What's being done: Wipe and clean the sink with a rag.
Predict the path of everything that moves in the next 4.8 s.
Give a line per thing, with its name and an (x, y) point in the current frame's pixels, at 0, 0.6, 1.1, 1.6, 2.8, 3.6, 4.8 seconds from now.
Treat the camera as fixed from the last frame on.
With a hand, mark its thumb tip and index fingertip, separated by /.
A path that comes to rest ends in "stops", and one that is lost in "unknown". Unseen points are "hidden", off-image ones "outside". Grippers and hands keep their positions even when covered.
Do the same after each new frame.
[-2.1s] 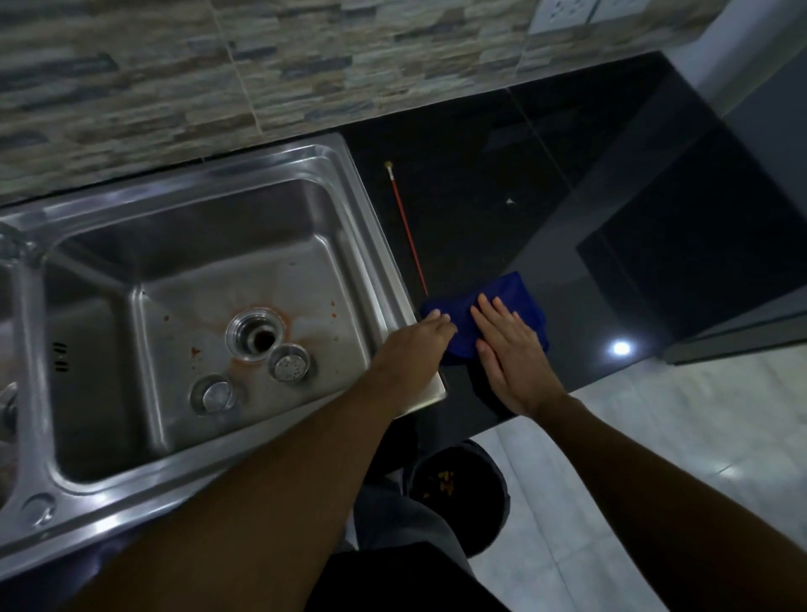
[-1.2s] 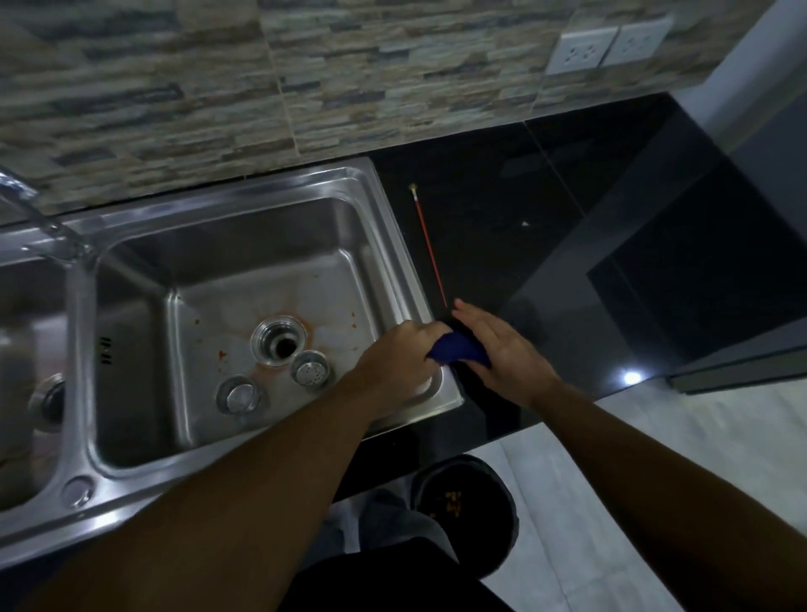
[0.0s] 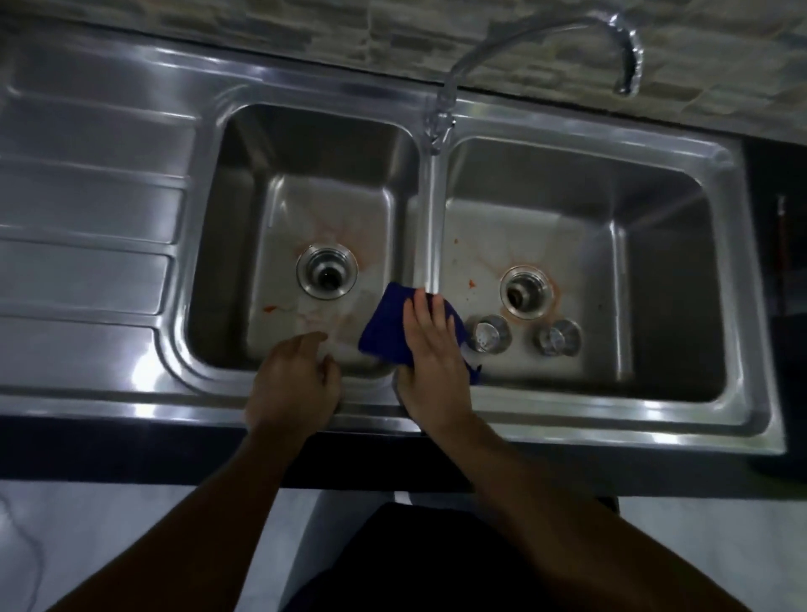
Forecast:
blue rag: (406, 328) (407, 260) (411, 177) (418, 167) (359, 114) (175, 315) (341, 333)
left hand: (334, 364)/(324, 341) (331, 363)/(327, 345) (298, 294)/(294, 287) (210, 240)/(204, 204) (185, 227)/(174, 189) (93, 311)/(92, 259) (163, 257)/(173, 239)
right hand: (404, 363)/(413, 299) (411, 284)/(417, 247) (420, 202)/(424, 168) (406, 179)/(422, 146) (354, 132)/(340, 101) (207, 347)/(175, 322) (370, 323)/(331, 304)

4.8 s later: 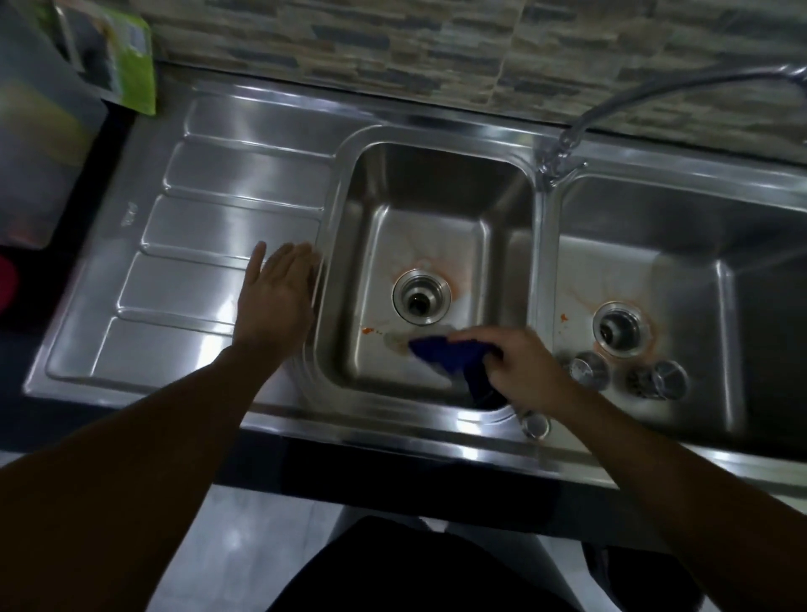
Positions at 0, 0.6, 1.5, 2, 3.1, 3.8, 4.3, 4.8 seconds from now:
blue rag: (460, 362) (449, 250) (453, 248) (393, 232) (385, 228) (441, 325) (406, 251) (430, 317)
left hand: (308, 281)/(313, 264) (334, 209)/(343, 191) (337, 208)/(344, 189) (337, 202)/(337, 175) (338, 204)/(331, 169) (333, 204)/(333, 169) (346, 204)/(338, 171) (359, 211)/(337, 172)
right hand: (488, 354)/(453, 334) (445, 251)/(459, 252) (430, 251)/(445, 226) (391, 257)/(397, 225) (389, 259)/(383, 220) (434, 361)/(446, 313) (396, 275)/(394, 237) (421, 326)/(409, 315)

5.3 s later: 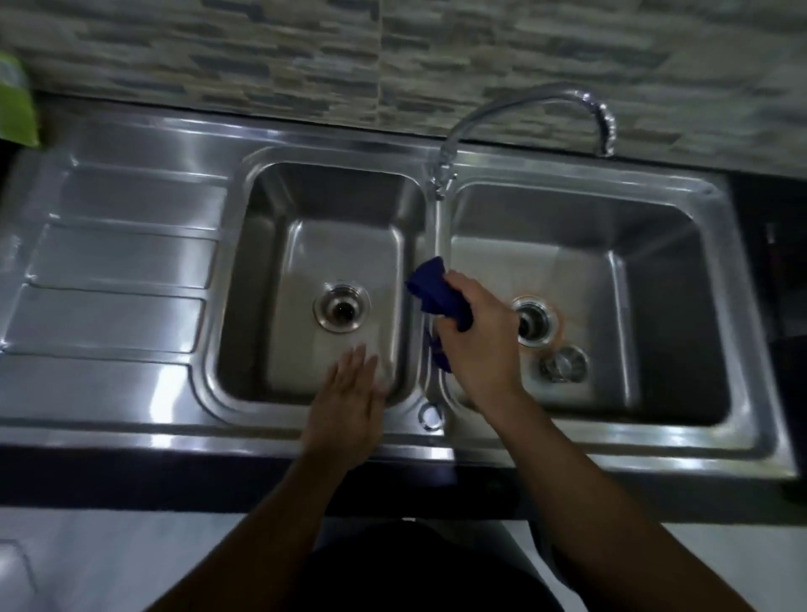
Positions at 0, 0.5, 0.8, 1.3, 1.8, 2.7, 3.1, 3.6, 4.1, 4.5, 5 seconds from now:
blue rag: (438, 299) (433, 364) (428, 237) (430, 273) (501, 188) (577, 187) (592, 192) (701, 281) (705, 317) (682, 405) (463, 392)
left hand: (379, 384)/(372, 355) (384, 402)/(381, 365) (385, 403)/(387, 369) (382, 391)/(377, 357) (444, 277)/(433, 240) (467, 274)/(454, 229) (481, 276)/(464, 230) (533, 381)/(510, 352) (536, 403)/(519, 372) (460, 414)/(449, 370) (426, 430)/(418, 384)
right hand: (449, 321)/(448, 274) (430, 398)/(431, 345) (433, 269)/(437, 225) (433, 296)/(434, 264) (506, 216)/(511, 178) (579, 212)/(580, 171) (613, 217)/(599, 180) (694, 309)/(714, 267) (714, 340)/(719, 294) (696, 434)/(691, 392) (474, 417)/(477, 370)

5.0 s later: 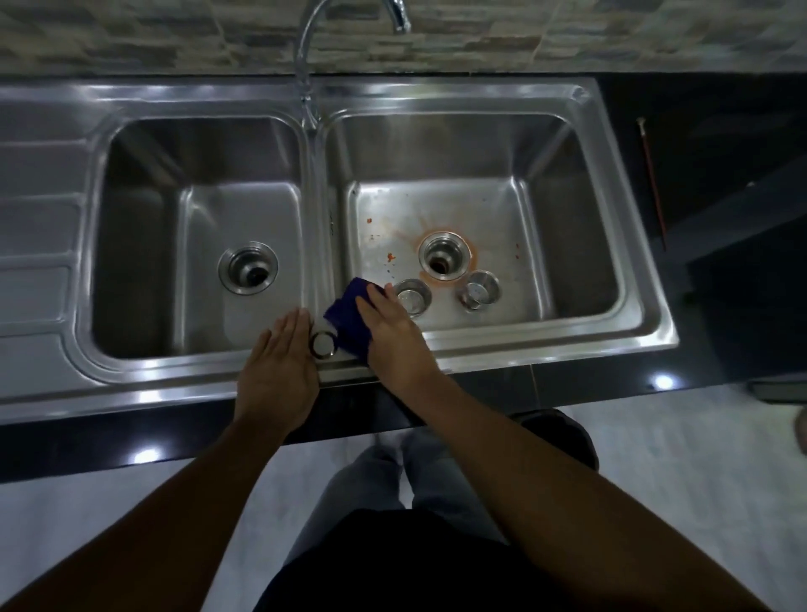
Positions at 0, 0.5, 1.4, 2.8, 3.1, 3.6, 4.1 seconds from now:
blue rag: (354, 318) (450, 261) (422, 202) (476, 190) (454, 199) (456, 201) (506, 231)
left hand: (306, 352)/(300, 313) (321, 235)/(310, 200) (343, 187)/(331, 161) (345, 185)/(332, 157) (348, 185)/(335, 158) (357, 196)/(343, 160) (486, 310)/(476, 256)
right hand: (368, 340)/(365, 294) (462, 255)/(445, 233) (400, 210)/(417, 190) (474, 220)/(479, 192) (439, 221)/(444, 191) (463, 230)/(455, 200) (498, 252)/(503, 220)

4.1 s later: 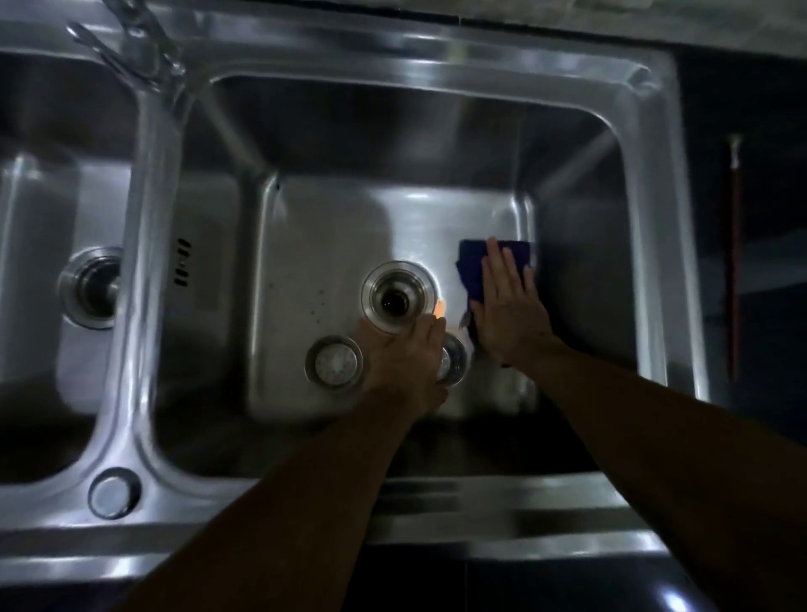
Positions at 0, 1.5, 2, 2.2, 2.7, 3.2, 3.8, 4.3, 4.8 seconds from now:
blue rag: (492, 275) (441, 357) (485, 314) (484, 310) (487, 312) (487, 314) (359, 320) (321, 254) (440, 360)
metal sink strainer: (449, 360) (383, 391) (435, 257) (465, 228) stops
metal sink strainer: (334, 362) (334, 362) hidden hidden hidden (341, 357) (244, 217) (243, 207) (297, 263)
left hand: (439, 396)/(439, 313) (395, 437)/(378, 351) (438, 292)/(428, 225) (466, 261)/(457, 196) (483, 257)/(444, 193) (341, 381)/(342, 328) (248, 258)/(238, 166) (255, 248)/(238, 158) (286, 289)/(284, 223)
right hand: (476, 304)/(490, 257) (456, 408)/(430, 360) (468, 345)/(479, 300) (465, 345)/(478, 299) (468, 345)/(484, 297) (461, 345)/(479, 294) (365, 354)/(354, 312) (319, 302)/(309, 250) (460, 392)/(427, 357)

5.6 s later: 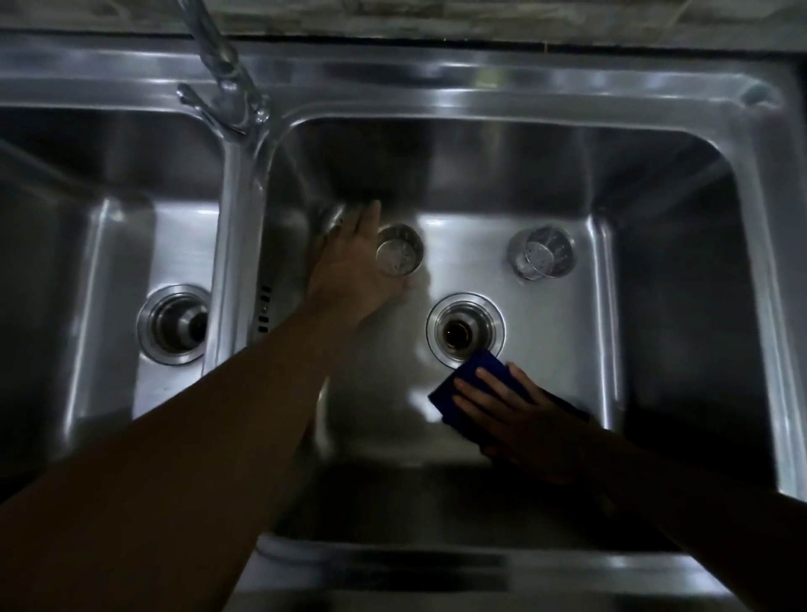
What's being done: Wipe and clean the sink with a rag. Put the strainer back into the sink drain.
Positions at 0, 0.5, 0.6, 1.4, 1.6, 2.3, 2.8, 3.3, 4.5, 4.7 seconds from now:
blue rag: (478, 395) (355, 352) (353, 326) (344, 341) (385, 410) (431, 392) (471, 454) (722, 446) outside outside
left hand: (413, 277)/(373, 202) (282, 255)/(289, 202) (283, 253)/(291, 201) (277, 252)/(288, 206) (280, 251)/(297, 210) (283, 275)/(296, 234) (429, 467)/(443, 436) (773, 480)/(780, 476) outside outside
right hand: (486, 441)/(463, 392) (347, 393)/(326, 345) (335, 364)/(327, 315) (337, 385)/(321, 339) (413, 450)/(367, 429) (443, 424)/(416, 392) (495, 496)/(476, 445) (767, 500)/(744, 405) outside outside

